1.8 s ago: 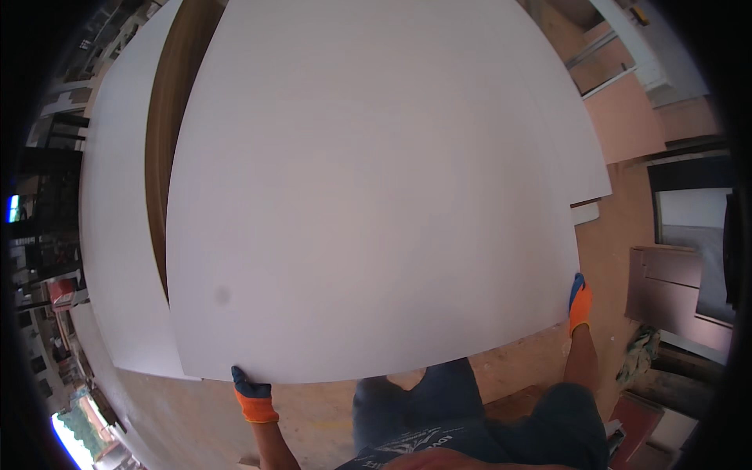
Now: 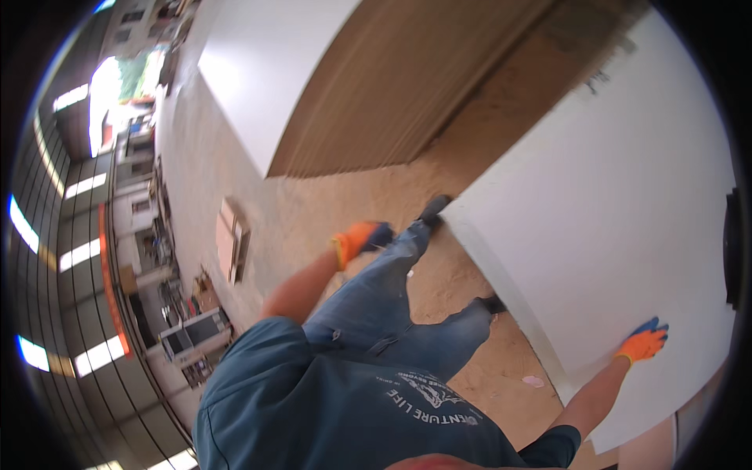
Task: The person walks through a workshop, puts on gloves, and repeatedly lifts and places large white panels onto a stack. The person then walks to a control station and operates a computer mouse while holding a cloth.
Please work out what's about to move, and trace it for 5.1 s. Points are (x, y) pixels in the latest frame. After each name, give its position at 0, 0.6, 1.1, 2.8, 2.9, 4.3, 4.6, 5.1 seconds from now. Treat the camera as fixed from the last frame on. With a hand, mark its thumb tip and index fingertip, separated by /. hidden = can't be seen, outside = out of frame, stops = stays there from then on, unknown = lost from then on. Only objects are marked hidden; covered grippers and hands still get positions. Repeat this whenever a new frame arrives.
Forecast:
large white panel: (270, 53) (289, 68) (343, 67) (612, 451) (615, 459) (655, 163) (491, 43) (491, 43)
large white panel: hidden hidden outside outside outside outside outside (225, 59)
left hand: (390, 229)/(394, 237) (274, 166)/(283, 194) (324, 219)/(343, 239) (332, 240)/(360, 237) (339, 249)/(368, 244) (453, 225)/(451, 243) (283, 206)/(288, 215) (269, 172)/(273, 191)
right hand: (652, 327)/(664, 328) (450, 252)/(458, 229) (388, 173)/(394, 163) outside outside (651, 317)/(670, 316) (660, 313)/(674, 315) (524, 252)/(533, 233)

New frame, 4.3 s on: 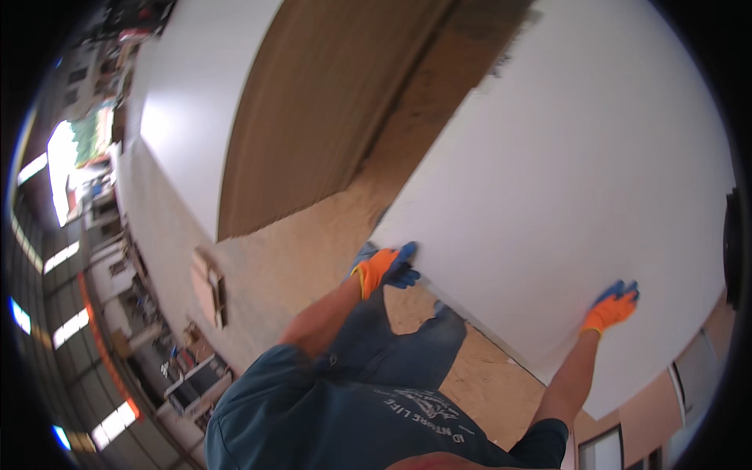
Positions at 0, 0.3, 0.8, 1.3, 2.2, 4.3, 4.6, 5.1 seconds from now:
large white panel: (576, 188) (386, 138) (386, 138) (386, 138) (386, 138) hidden hidden hidden
large white panel: (200, 94) (200, 94) (168, 148) (199, 107) (304, 207) (648, 190) (647, 166) (557, 135)
left hand: (406, 249)/(409, 263) (254, 254)/(261, 261) (236, 229)/(243, 244) (233, 232)/(250, 247) (224, 279)/(234, 268) (393, 215)/(396, 216) (390, 216)/(398, 216) (255, 246)/(266, 254)
right hand: (617, 291)/(637, 287) (627, 286)/(642, 284) (473, 264)/(480, 244) (236, 197)/(243, 192) (507, 363)/(513, 357) (581, 281)/(608, 272) (582, 286)/(610, 277) (612, 272)/(631, 266)

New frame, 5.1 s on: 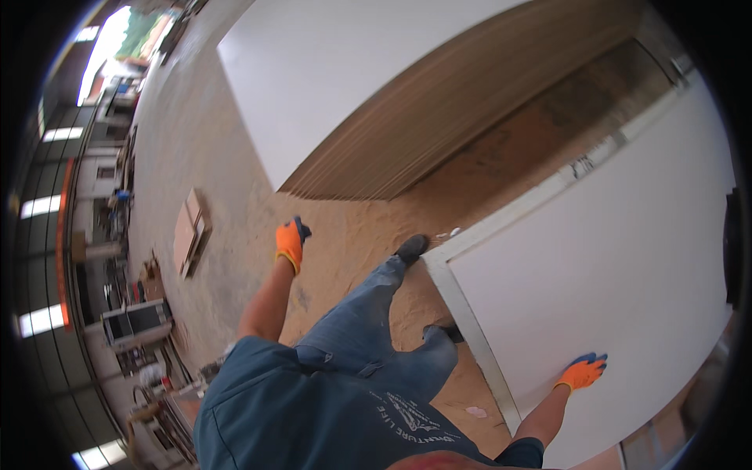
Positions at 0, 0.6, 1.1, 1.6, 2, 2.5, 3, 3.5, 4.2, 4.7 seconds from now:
large white panel: (323, 59) (331, 37) (369, 52) (426, 199) (436, 211) (530, 306) (624, 328) (634, 291) (646, 291) (642, 314)
left hand: (297, 216)/(304, 229) (290, 174)/(292, 205) (351, 252)/(364, 254) (254, 234)/(275, 222) (211, 235)/(228, 231) (271, 214)/(290, 208) (386, 266)/(401, 277) (426, 225)/(438, 235) (455, 240)/(465, 244) (453, 248)/(456, 249)
right hand: (590, 359)/(607, 359) (355, 203)/(358, 194) (414, 218)/(406, 212) (550, 412)/(552, 400) (405, 426)/(407, 422) (453, 454)/(453, 450) (542, 437)/(559, 440) (559, 356)/(584, 353) (567, 357)/(591, 354) (562, 359)/(583, 358)

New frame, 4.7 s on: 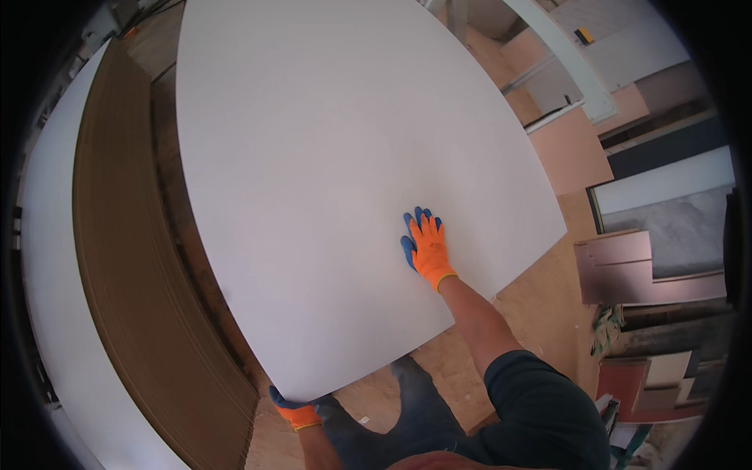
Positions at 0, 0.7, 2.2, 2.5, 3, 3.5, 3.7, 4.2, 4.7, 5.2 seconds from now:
large white panel: (347, 164) (296, 243) stops
large white panel: (52, 258) (52, 258) (52, 258) (138, 447) (132, 444) (115, 428) (137, 441) (263, 399) (312, 394) (410, 312)
left hand: (283, 381)/(287, 375) (284, 419)/(293, 413) outside outside outside outside outside outside outside outside
right hand: (413, 248)/(413, 221) (420, 208)/(417, 190) outside outside outside outside/(207, 469) (230, 459)/(233, 448) (487, 294)/(478, 289) (511, 393)/(507, 390) (566, 332)/(565, 327)

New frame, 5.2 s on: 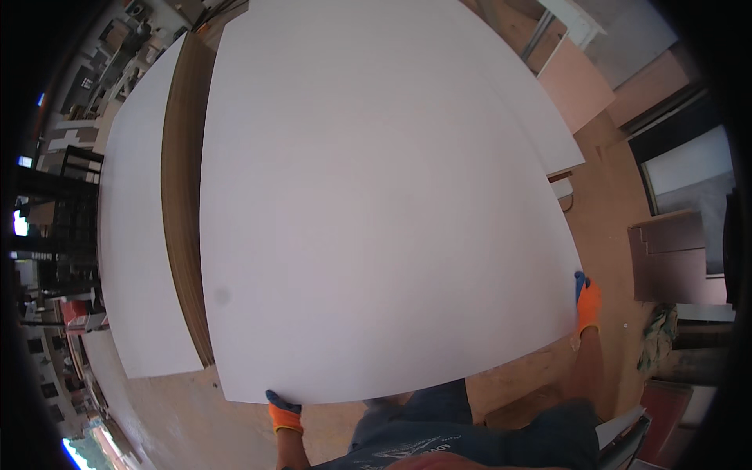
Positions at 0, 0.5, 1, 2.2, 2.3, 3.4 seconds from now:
large white panel: (370, 188) (383, 129) (359, 141) (344, 157) stops
large white panel: (134, 223) (134, 223) (134, 223) (134, 223) (134, 223) (138, 258)
left hand: (261, 391)/(272, 380) (296, 348)/(314, 344) (302, 321)/(294, 314) (237, 368)/(247, 365) (223, 384)/(230, 384) (217, 351)/(230, 342)
right hand: (583, 283)/(584, 280) (503, 190)/(513, 173) (449, 178)/(452, 151) (461, 111)/(462, 103) (459, 120)/(462, 113) (212, 303)/(218, 300)

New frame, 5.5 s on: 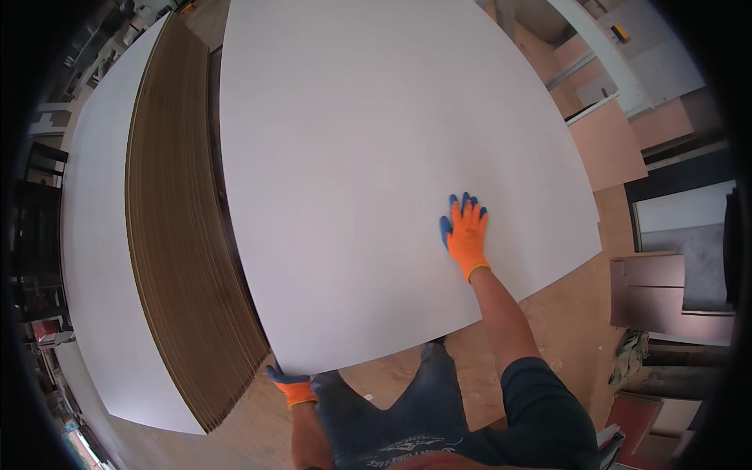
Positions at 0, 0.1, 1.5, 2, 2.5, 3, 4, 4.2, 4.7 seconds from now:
large white panel: (394, 159) (389, 153) (381, 91) (381, 91) (381, 91) (381, 91) (381, 91) (381, 91) hidden
large white panel: (98, 235) (98, 235) (144, 350) (113, 310) (123, 284) (282, 288) (421, 254) (441, 208) (387, 174)
left hand: (273, 370)/(283, 356) (285, 355)/(287, 346) (220, 430)/(233, 432) (249, 404)/(266, 403) (296, 448)/(316, 443) (289, 461)/(290, 446) (300, 427)/(309, 412) (306, 403)/(315, 388) (278, 383)/(275, 373)
right hand: (461, 231)/(466, 203) (451, 223)/(458, 194) (397, 226)/(397, 216) (228, 389)/(233, 382) (289, 309)/(290, 304) (522, 243)/(516, 241) (572, 319)/(571, 314) (580, 284)/(582, 279) (488, 231)/(494, 205)

